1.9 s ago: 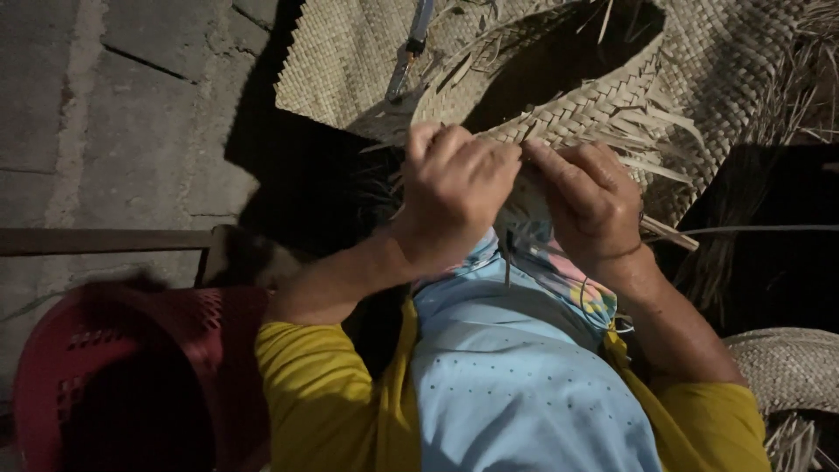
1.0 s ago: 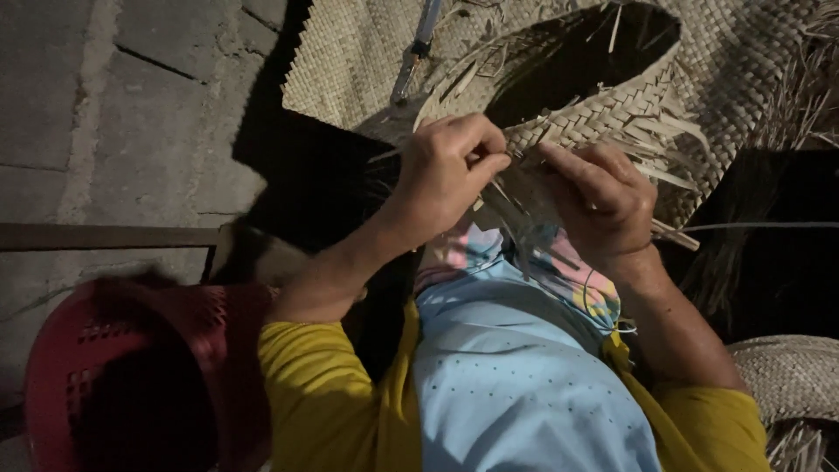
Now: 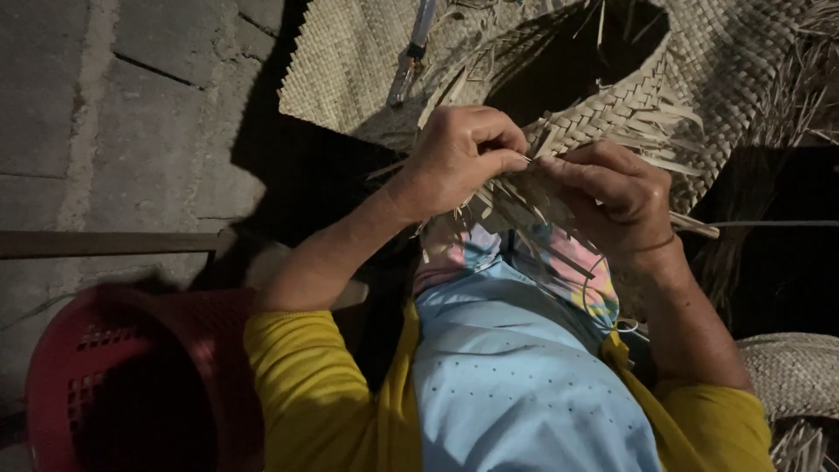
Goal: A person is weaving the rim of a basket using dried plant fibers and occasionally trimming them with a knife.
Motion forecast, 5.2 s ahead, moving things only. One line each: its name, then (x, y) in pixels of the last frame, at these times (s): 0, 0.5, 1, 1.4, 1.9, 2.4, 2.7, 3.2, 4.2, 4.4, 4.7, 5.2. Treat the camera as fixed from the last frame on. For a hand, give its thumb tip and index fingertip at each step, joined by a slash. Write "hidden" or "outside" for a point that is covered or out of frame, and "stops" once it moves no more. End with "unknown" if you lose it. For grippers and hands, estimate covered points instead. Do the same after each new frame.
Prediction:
woven straw basket: (557, 89) (557, 89) (555, 93) (555, 90) (553, 90) (549, 90) (545, 86) (488, 66) (557, 80) stops
dark-handled knife: (416, 50) (416, 50) (416, 50) (416, 50) (416, 50) (416, 50) (416, 50) (416, 50) (416, 50) (416, 50) (431, 36) (554, 86)
wooden-handled weaving tool: (684, 223) (683, 222) (678, 227) (679, 235) (676, 239) (683, 244) (684, 243) hidden hidden hidden hidden hidden
left hand: (529, 150)/(530, 141) (516, 148)/(527, 121) (511, 133)/(505, 112) (520, 138)/(524, 124) (512, 175)/(522, 130) (508, 149)/(510, 132) (501, 157)/(496, 148) (526, 167)/(512, 176) (388, 79)/(366, 67) (357, 84)/(356, 77) (382, 79)/(377, 87) (524, 124)/(534, 91)
right hand: (547, 177)/(542, 164) (546, 167)/(545, 159) (541, 183)/(543, 165) (560, 185)/(542, 166) (569, 202)/(534, 165) (552, 197)/(542, 164) (574, 194)/(544, 167) (581, 296)/(555, 261) (662, 257)/(582, 339) (659, 285)/(613, 291) (565, 253)/(558, 246) (632, 198)/(605, 197)

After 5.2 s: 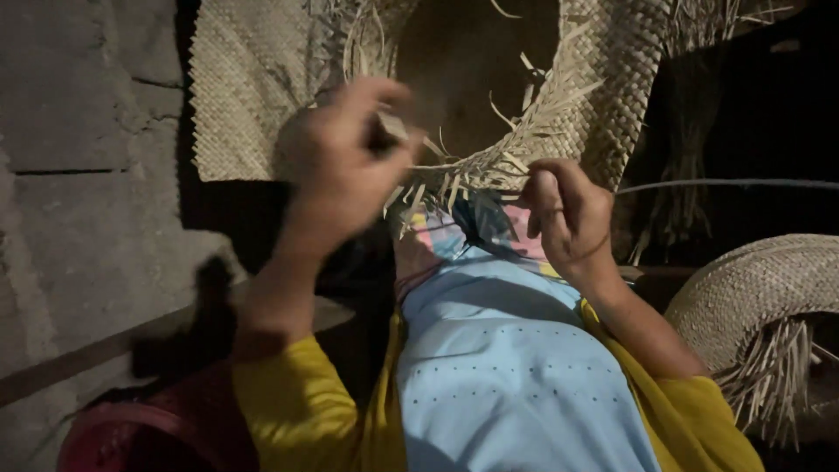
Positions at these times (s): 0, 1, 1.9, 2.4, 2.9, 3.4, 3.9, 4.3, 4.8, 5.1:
woven straw basket: (465, 79) (411, 51) (407, 56) (415, 66) (436, 67) (452, 66) (456, 62) (455, 63) (488, 56) (501, 57)
dark-handled knife: (383, 131) (340, 160) (165, 249) (244, 238) (320, 185) (431, 160) (454, 165) (450, 158) (453, 146) (457, 142)
wooden-handled weaving tool: hidden (585, 29) hidden hidden (602, 53) (594, 69) (596, 65) (614, 68) (614, 89) (598, 153)
left hand: (415, 131)/(407, 99) (446, 100)/(437, 110) (355, 147)/(379, 147) (376, 169)/(398, 163) (388, 165)/(381, 147) (422, 141)/(412, 144) (425, 164)/(421, 155) (419, 158)/(419, 151) (434, 159)/(433, 144) (442, 155)/(439, 142)
right hand: (545, 177)/(525, 176) (471, 109)/(471, 107) (464, 128)/(466, 130) (464, 128)/(466, 121) (486, 131)/(479, 120) (488, 131)/(486, 126) (486, 128)/(489, 120) (491, 134)/(492, 132) (507, 124)/(498, 136) (508, 132)/(499, 147)

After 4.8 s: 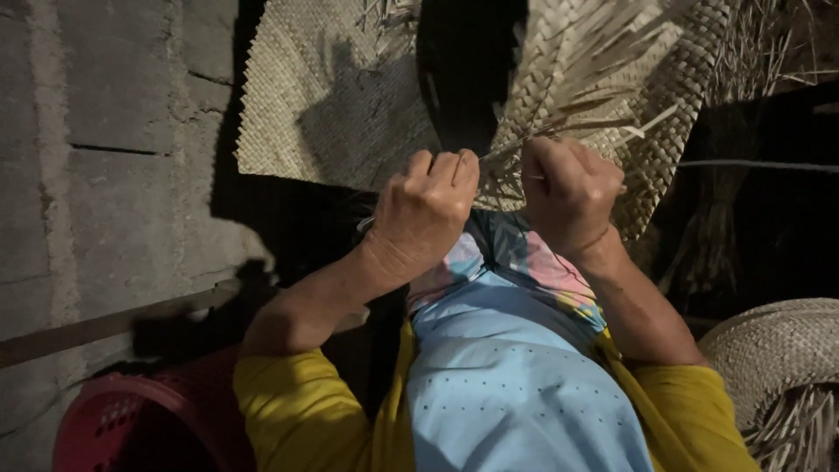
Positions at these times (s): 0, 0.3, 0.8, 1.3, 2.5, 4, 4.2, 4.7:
woven straw basket: (527, 79) (540, 81) (618, 53) (618, 53) (552, 89) (535, 102) stops
dark-handled knife: (485, 159) (491, 155) (445, 154) (352, 60) (413, 66) stops
wooden-handled weaving tool: (649, 125) (627, 186) (561, 170) (498, 155) (578, 194) (705, 215) (711, 215) (742, 232)
left hand: (461, 173)/(462, 158) (470, 169)/(469, 157) (504, 182)/(494, 170) (380, 59)/(374, 71) (487, 110)/(493, 137) (480, 132)/(451, 167) (495, 159)/(496, 161) (497, 164)/(498, 168)
right hand: (538, 147)/(528, 158) (538, 155)/(527, 169) (496, 192)/(493, 179) (469, 211)/(462, 190) (543, 156)/(540, 145) (570, 156)/(542, 149) (571, 162)/(544, 152) (577, 166)/(542, 161)

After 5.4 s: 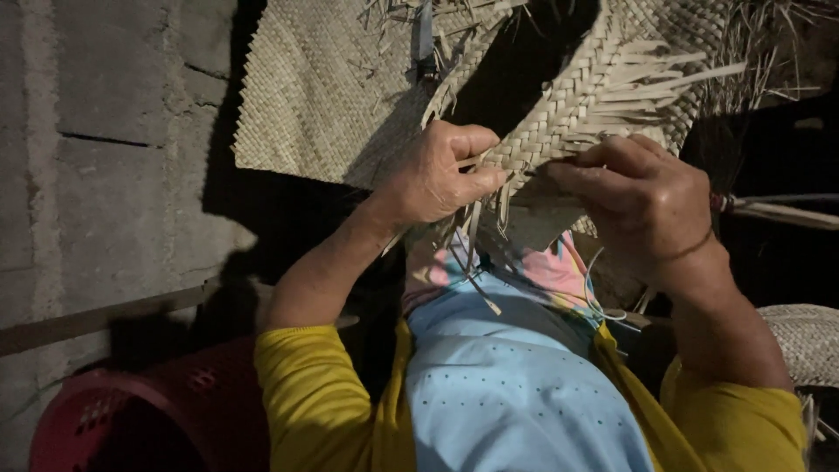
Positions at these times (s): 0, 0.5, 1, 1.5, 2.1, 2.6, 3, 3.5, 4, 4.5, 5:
wooden-handled weaving tool: (747, 207) (745, 217) (742, 198) (728, 175) (713, 160) (689, 166) (675, 180) (674, 188) (666, 199) (659, 210) (664, 215)
left hand: (499, 169)/(454, 162) (503, 168)/(461, 171) (495, 172)/(453, 168) (503, 175)/(473, 182) (506, 159)/(484, 177) (506, 163)/(489, 181) (494, 157)/(497, 108) (489, 190)/(507, 166) (496, 198)/(495, 206) (500, 174)/(497, 166) (501, 219)/(467, 174)
right hand: (567, 170)/(550, 169) (586, 175)/(550, 166) (568, 171)/(542, 166) (551, 182)/(541, 176) (555, 181)/(539, 166) (535, 197)/(536, 190) (535, 185)/(516, 178) (532, 189)/(516, 176) (524, 176)/(505, 175) (525, 174)/(502, 174) (529, 182)/(512, 179)

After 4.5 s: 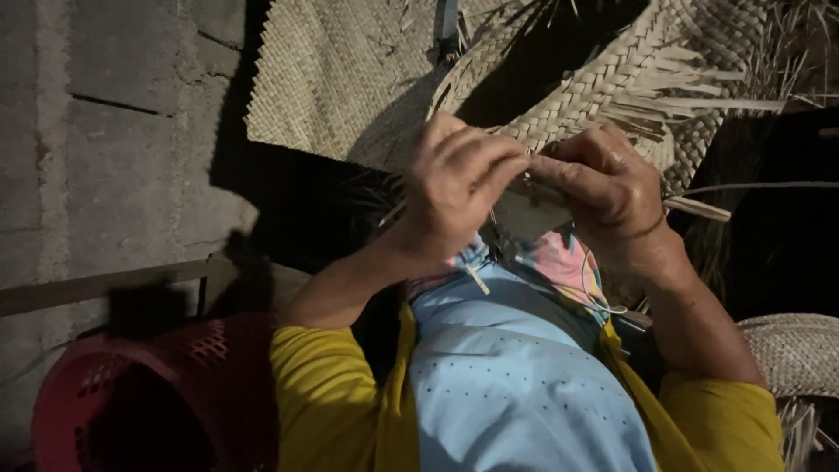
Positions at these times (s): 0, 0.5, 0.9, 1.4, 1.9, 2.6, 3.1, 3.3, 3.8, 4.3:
wooden-handled weaving tool: (686, 206) (691, 211) (687, 214) (686, 217) (688, 214) (696, 204) (708, 191) (710, 191) (708, 194) (707, 199)
left hand: (524, 158)/(521, 150) (519, 206)/(490, 156) (529, 167)/(514, 147) (541, 169)/(525, 148) (519, 148)/(517, 143) (511, 156)/(509, 154) (517, 152)/(513, 148) (523, 154)/(513, 146) (521, 145)/(527, 136) (518, 139)/(498, 129)
right hand: (548, 161)/(524, 160) (551, 170)/(533, 165) (547, 169)/(527, 166) (546, 168)/(528, 160) (545, 167)/(528, 160) (558, 179)/(539, 161) (551, 169)/(549, 156) (552, 177)/(553, 161) (548, 177)/(557, 168) (548, 176)/(543, 164)

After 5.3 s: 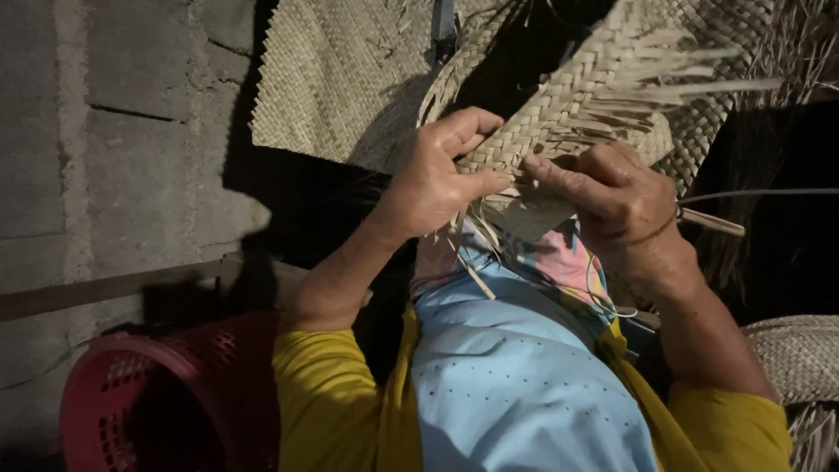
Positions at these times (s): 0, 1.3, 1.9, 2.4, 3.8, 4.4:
wooden-handled weaving tool: (699, 219) (694, 218) (696, 205) (721, 214) (696, 180) (687, 187)
left hand: (517, 180)/(511, 121) (500, 154)/(448, 162) (495, 166)/(488, 171) (493, 165)/(452, 164) (499, 180)/(509, 127) (498, 174)/(503, 169)
right hand: (576, 177)/(528, 166) (588, 166)/(548, 152) (550, 175)/(535, 162) (571, 173)/(538, 165) (537, 178)/(538, 171) (529, 170)/(533, 170)

